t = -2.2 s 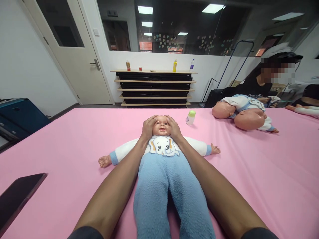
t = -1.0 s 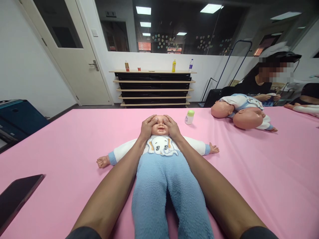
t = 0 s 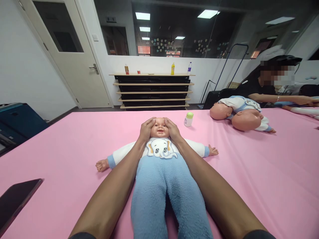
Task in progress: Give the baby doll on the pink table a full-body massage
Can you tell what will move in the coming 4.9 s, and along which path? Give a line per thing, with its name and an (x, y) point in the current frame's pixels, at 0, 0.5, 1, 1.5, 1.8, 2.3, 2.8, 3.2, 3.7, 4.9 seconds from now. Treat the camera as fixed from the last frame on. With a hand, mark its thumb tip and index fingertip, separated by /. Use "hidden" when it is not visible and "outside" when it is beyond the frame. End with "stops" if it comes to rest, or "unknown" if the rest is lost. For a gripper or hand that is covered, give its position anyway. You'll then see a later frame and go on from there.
left hand: (155, 120)/(156, 118) (158, 122)/(156, 118) (154, 120)/(156, 118) (156, 121)/(156, 118) (153, 120)/(156, 118) (151, 121)/(153, 120) (160, 135)/(154, 119) (158, 133)/(154, 119) (160, 135)/(153, 119) (158, 132)/(154, 119)
right hand: (166, 120)/(163, 118) (164, 123)/(164, 118) (167, 120)/(164, 118) (164, 121)/(163, 118) (167, 119)/(163, 118) (162, 131)/(168, 117) (162, 137)/(169, 119) (165, 133)/(168, 119) (162, 136)/(169, 119) (166, 132)/(169, 119)

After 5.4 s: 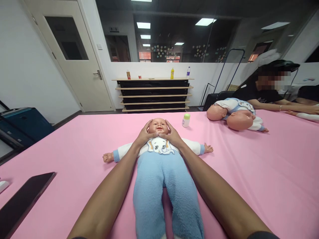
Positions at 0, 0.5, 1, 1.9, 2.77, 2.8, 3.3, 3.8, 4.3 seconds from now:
left hand: (159, 133)/(153, 120) (154, 127)/(153, 120) (157, 132)/(154, 120) (155, 129)/(153, 120) (155, 131)/(153, 120) (155, 131)/(153, 120) (154, 132)/(152, 121) (158, 132)/(152, 120) (154, 127)/(152, 120)
right hand: (161, 135)/(167, 120) (167, 126)/(166, 120) (163, 132)/(167, 120) (164, 130)/(166, 120) (166, 128)/(167, 120) (166, 127)/(167, 120) (164, 129)/(167, 121) (163, 131)/(167, 120) (166, 127)/(167, 120)

